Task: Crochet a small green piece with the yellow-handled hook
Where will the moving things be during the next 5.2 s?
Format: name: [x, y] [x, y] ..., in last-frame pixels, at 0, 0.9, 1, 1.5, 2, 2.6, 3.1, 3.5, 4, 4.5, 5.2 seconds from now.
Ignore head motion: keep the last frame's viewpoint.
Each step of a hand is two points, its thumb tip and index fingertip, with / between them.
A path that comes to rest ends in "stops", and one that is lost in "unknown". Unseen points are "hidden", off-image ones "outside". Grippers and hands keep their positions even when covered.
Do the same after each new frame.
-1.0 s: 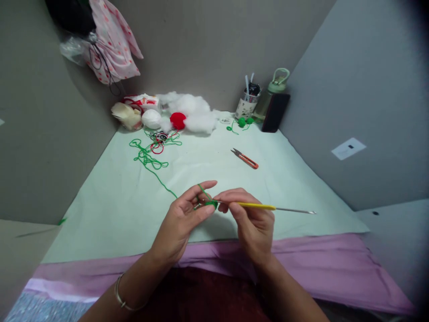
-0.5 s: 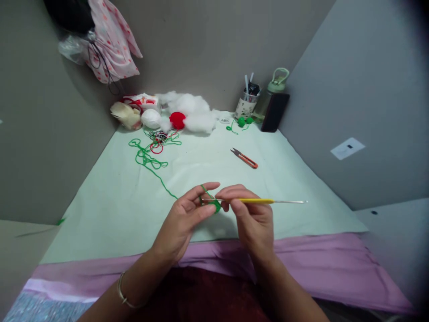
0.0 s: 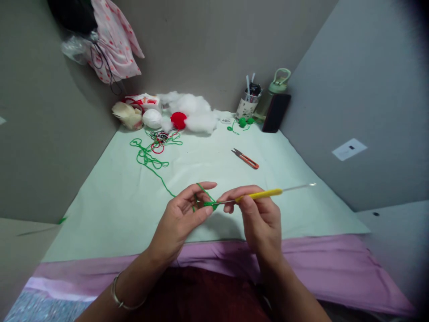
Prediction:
yellow-handled crochet hook: [261, 194] [236, 251] [238, 248] [254, 220] [256, 202] [258, 230] [260, 202] [251, 228] [255, 197] [261, 194] [262, 201]
right hand: [241, 195]/[229, 198] [218, 216]/[205, 213] [219, 215]/[209, 211] [223, 208]/[214, 203] [233, 197]/[223, 197] [228, 213]/[216, 207] [236, 199]/[226, 200] [226, 209]/[217, 202] [232, 195]/[223, 197] [241, 195]/[229, 198] [239, 200]/[228, 200]

